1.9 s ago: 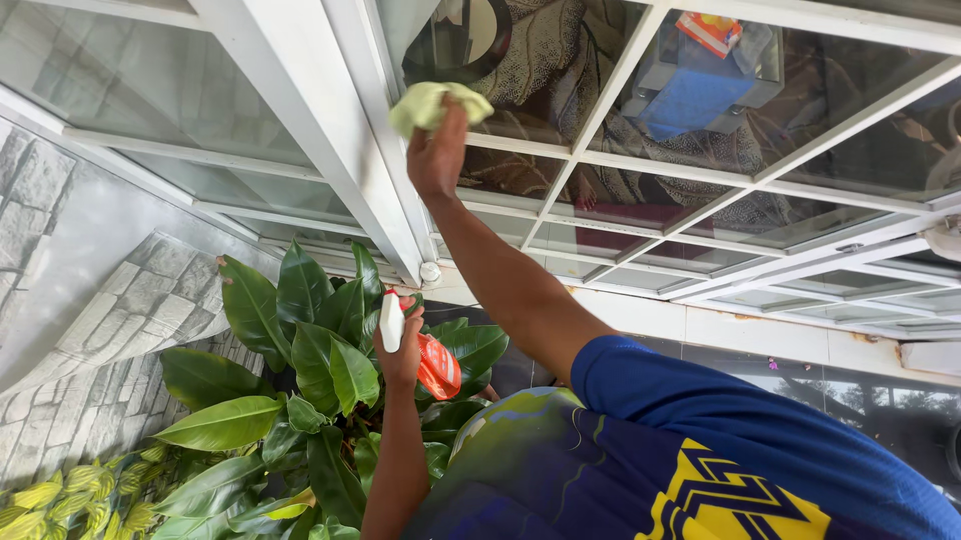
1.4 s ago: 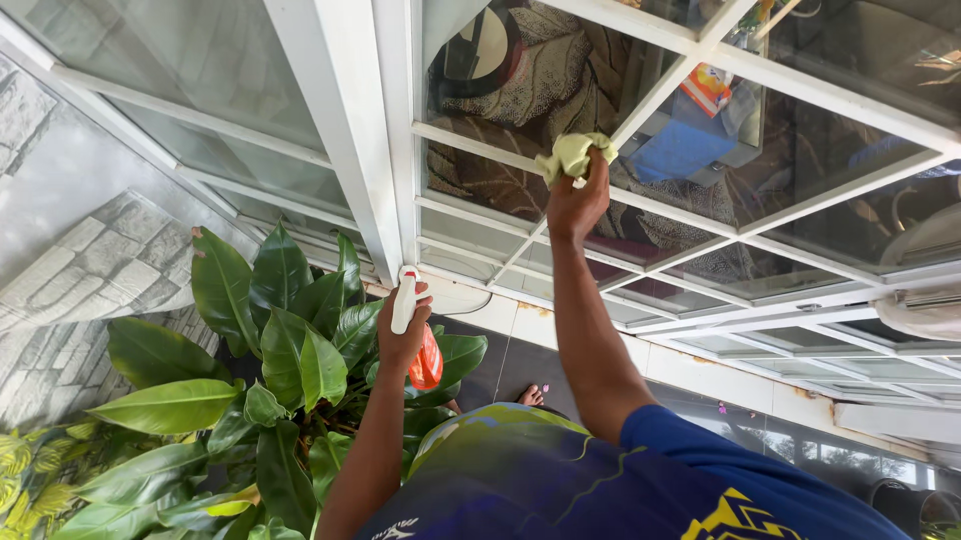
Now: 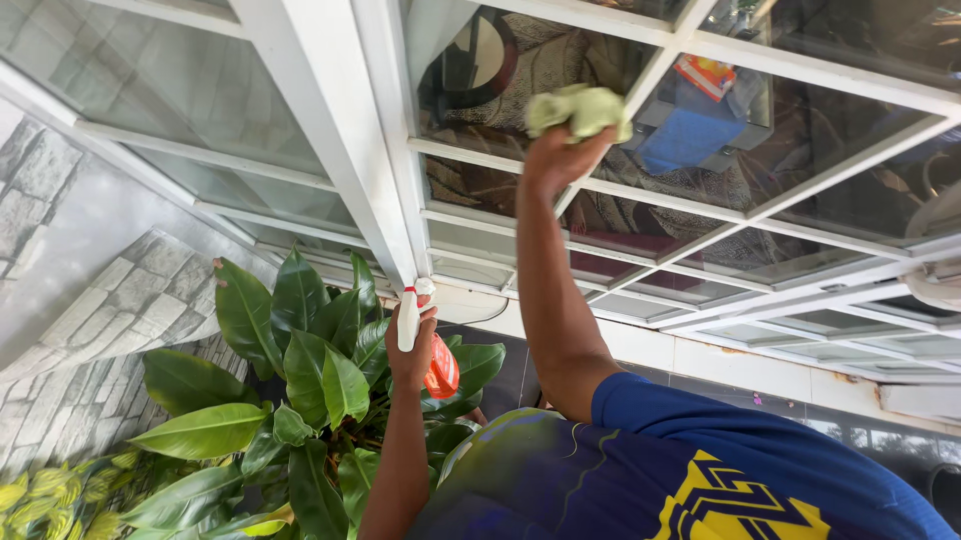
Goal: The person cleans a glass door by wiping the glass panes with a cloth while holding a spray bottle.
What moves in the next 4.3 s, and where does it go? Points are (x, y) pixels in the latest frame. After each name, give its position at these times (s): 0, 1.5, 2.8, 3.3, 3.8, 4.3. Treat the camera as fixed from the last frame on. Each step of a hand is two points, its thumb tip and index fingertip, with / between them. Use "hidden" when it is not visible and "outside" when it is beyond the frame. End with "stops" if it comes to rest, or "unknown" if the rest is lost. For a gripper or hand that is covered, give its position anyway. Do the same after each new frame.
light green cloth: (578, 112) (414, 22) (592, 68) (447, 84) (606, 226) (659, 325)
orange spray bottle with white head: (428, 348) (437, 360) (416, 362) (420, 354) (470, 304) (593, 201)
left hand: (429, 320)/(423, 298) (430, 328)/(422, 307) (417, 330)/(407, 305) (419, 321)/(413, 294) (487, 270)/(487, 249) (627, 170)/(633, 151)
right hand: (559, 120)/(592, 106) (401, 68)/(414, 29) (571, 89)/(597, 68) (461, 118)/(467, 79) (602, 227)/(617, 217) (657, 319)/(665, 315)

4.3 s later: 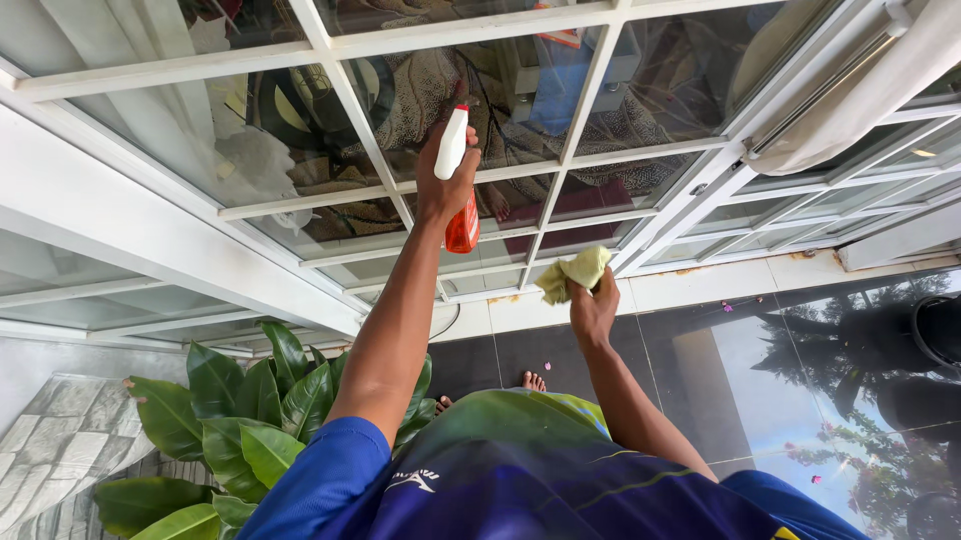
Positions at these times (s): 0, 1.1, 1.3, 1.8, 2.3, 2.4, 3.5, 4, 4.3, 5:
light green cloth: (575, 273) (533, 79) (458, 103) (420, 52) (388, 67) (402, 61) (552, 144) (431, 146) (437, 45) (504, 130)
orange spray bottle with white head: (458, 192) (389, 229) (391, 222) (385, 217) (387, 214) (390, 213) (394, 206) (396, 197) (410, 199) (413, 195)
left hand: (474, 151)/(471, 132) (390, 197)/(377, 161) (389, 192)/(379, 156) (385, 190)/(377, 156) (385, 184)/(375, 148) (386, 184)/(376, 146) (388, 172)/(383, 139) (396, 166)/(396, 135) (406, 161)/(402, 132) (405, 167)/(401, 131)
right hand: (570, 269)/(577, 261) (499, 102)/(534, 82) (466, 122)/(487, 84) (408, 89)/(419, 58) (397, 84)/(388, 51) (410, 82)/(399, 51) (531, 151)/(552, 138) (434, 157)/(437, 138) (434, 72)/(442, 55) (487, 155)/(506, 127)

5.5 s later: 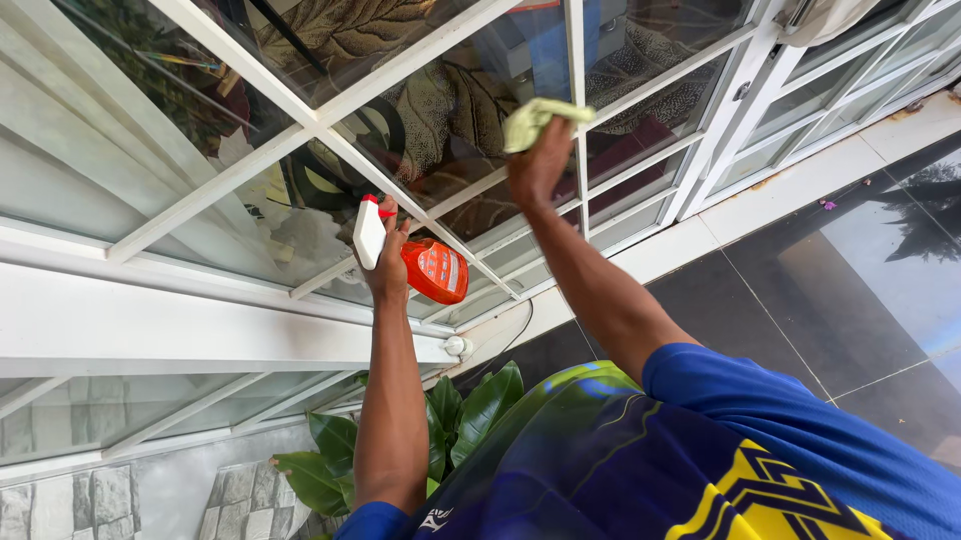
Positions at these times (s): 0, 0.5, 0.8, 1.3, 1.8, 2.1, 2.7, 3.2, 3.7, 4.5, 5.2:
light green cloth: (541, 120) (554, 91) (463, 126) (390, 175) (358, 151) (552, 12) (610, 71) (750, 183) outside (610, 3) (589, 11)
orange spray bottle with white head: (414, 258) (419, 252) (424, 253) (417, 268) (417, 264) (417, 266) (463, 266) (650, 133) (651, 145) (567, 160) (560, 171)
left hand: (399, 234)/(389, 202) (401, 232)/(387, 199) (407, 231)/(393, 200) (401, 240)/(388, 209) (403, 239)/(391, 209) (403, 242)/(388, 207) (454, 239)/(446, 210) (656, 93)/(655, 62) (649, 111)/(635, 78) (563, 137)/(560, 86) (557, 145)/(561, 106)
right hand: (509, 144)/(535, 108) (532, 114)/(550, 92) (484, 135)/(483, 109) (408, 187)/(406, 157) (387, 155)/(384, 121) (512, 43)/(536, 28) (616, 93)/(634, 64) (756, 188)/(764, 172) (727, 14)/outside (603, 25)/outside (561, 62)/(573, 19)

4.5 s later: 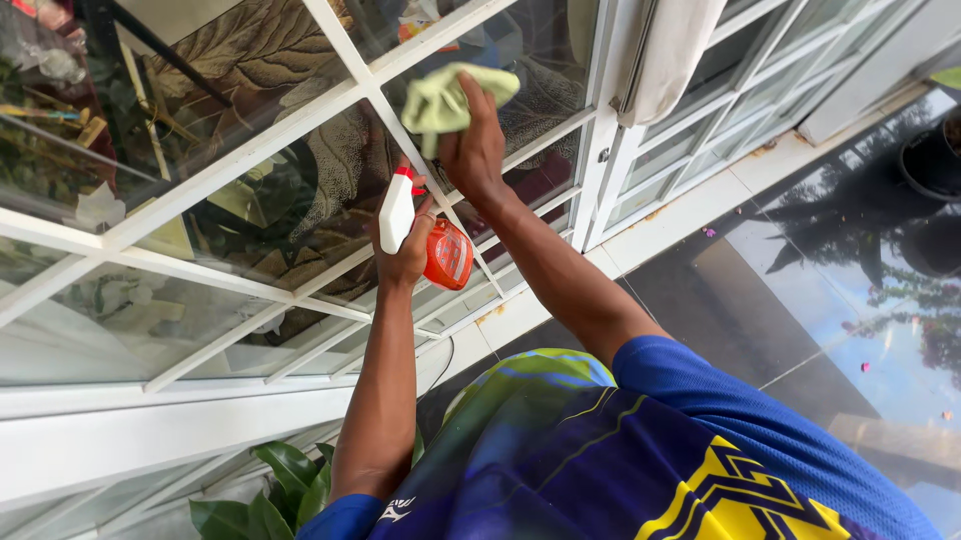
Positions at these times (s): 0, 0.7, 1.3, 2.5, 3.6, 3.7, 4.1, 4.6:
light green cloth: (453, 98) (434, 105) (577, 5) (563, 18) (529, 53) (514, 54) (491, 131) (469, 180)
orange spray bottle with white head: (431, 240) (427, 249) (428, 256) (428, 262) (420, 263) (420, 261) (415, 257) (412, 257)
left hand: (424, 219)/(416, 171) (420, 225)/(422, 188) (414, 237)/(411, 192) (417, 242)/(420, 203) (412, 242)/(410, 187) (412, 242)/(415, 191) stops
right hand: (453, 114)/(468, 75) (416, 148)/(417, 114) outside (534, 48)/(577, 19) (506, 64)/(545, 59) (475, 84)/(521, 64) (468, 131)/(490, 124) (449, 224)/(450, 187)

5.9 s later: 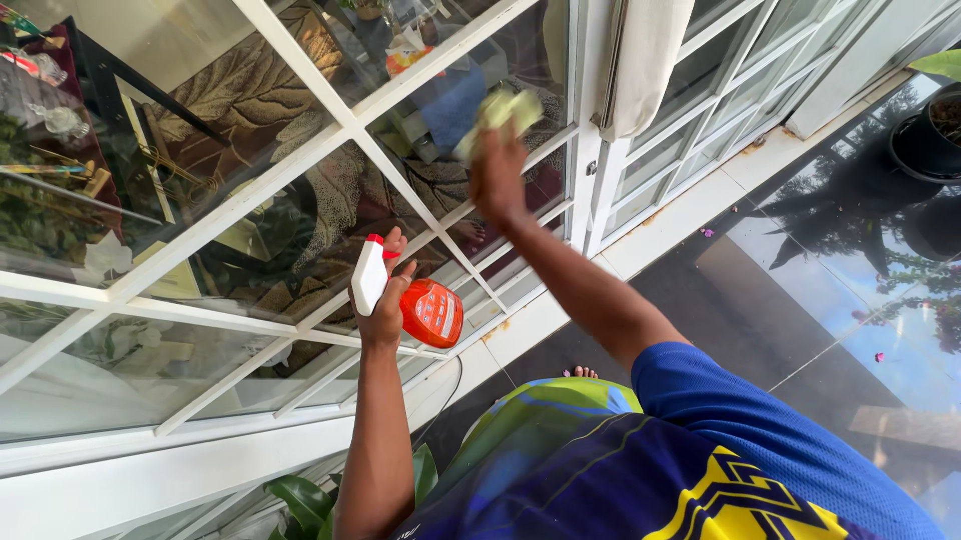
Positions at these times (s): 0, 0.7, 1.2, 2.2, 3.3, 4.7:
light green cloth: (503, 118) (400, 79) (397, 74) (328, 169) (418, 102) (515, 236)
orange spray bottle with white head: (413, 299) (408, 310) (406, 311) (374, 336) (392, 345) (474, 300)
left hand: (400, 281)/(396, 244) (398, 290)/(393, 253) (397, 293)/(393, 255) (369, 316)/(366, 281) (383, 325)/(371, 292) (468, 289)/(453, 269)
right hand: (486, 154)/(477, 127) (402, 134)/(366, 87) (403, 109)/(380, 64) (338, 155)/(300, 127) (412, 144)/(412, 105) (536, 253)/(520, 226)

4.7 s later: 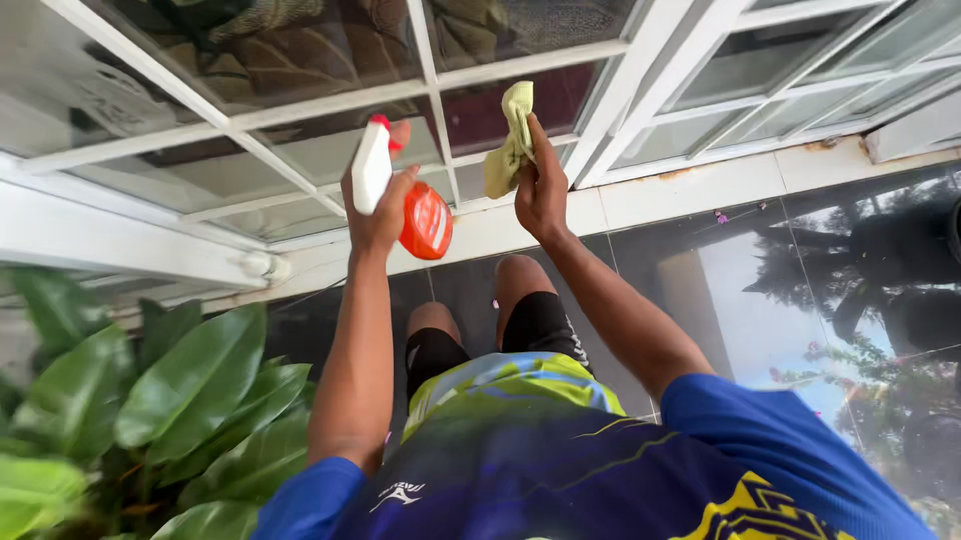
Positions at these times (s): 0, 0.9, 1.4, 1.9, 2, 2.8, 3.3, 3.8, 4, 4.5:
light green cloth: (512, 141) (587, 183) (577, 106) (575, 94) (566, 79) (468, 63) (449, 60) outside outside outside
orange spray bottle with white head: (408, 201) (422, 167) (385, 197) (453, 148) (453, 152) (383, 173) (375, 182) (374, 181) (370, 178) (380, 181)
left hand: (406, 182)/(397, 140) (432, 141)/(412, 67) (404, 162)/(376, 95) (475, 92)/(471, 69) (478, 100)/(475, 77) (383, 149)/(390, 108) (368, 152)/(381, 124) stops
right hand: (529, 181)/(526, 127) (594, 204)/(627, 175) (582, 123)/(623, 90) (573, 110)/(610, 76) (564, 97)/(602, 64) (422, 93)/(430, 48) (409, 114)/(404, 71) (406, 6)/outside outside outside

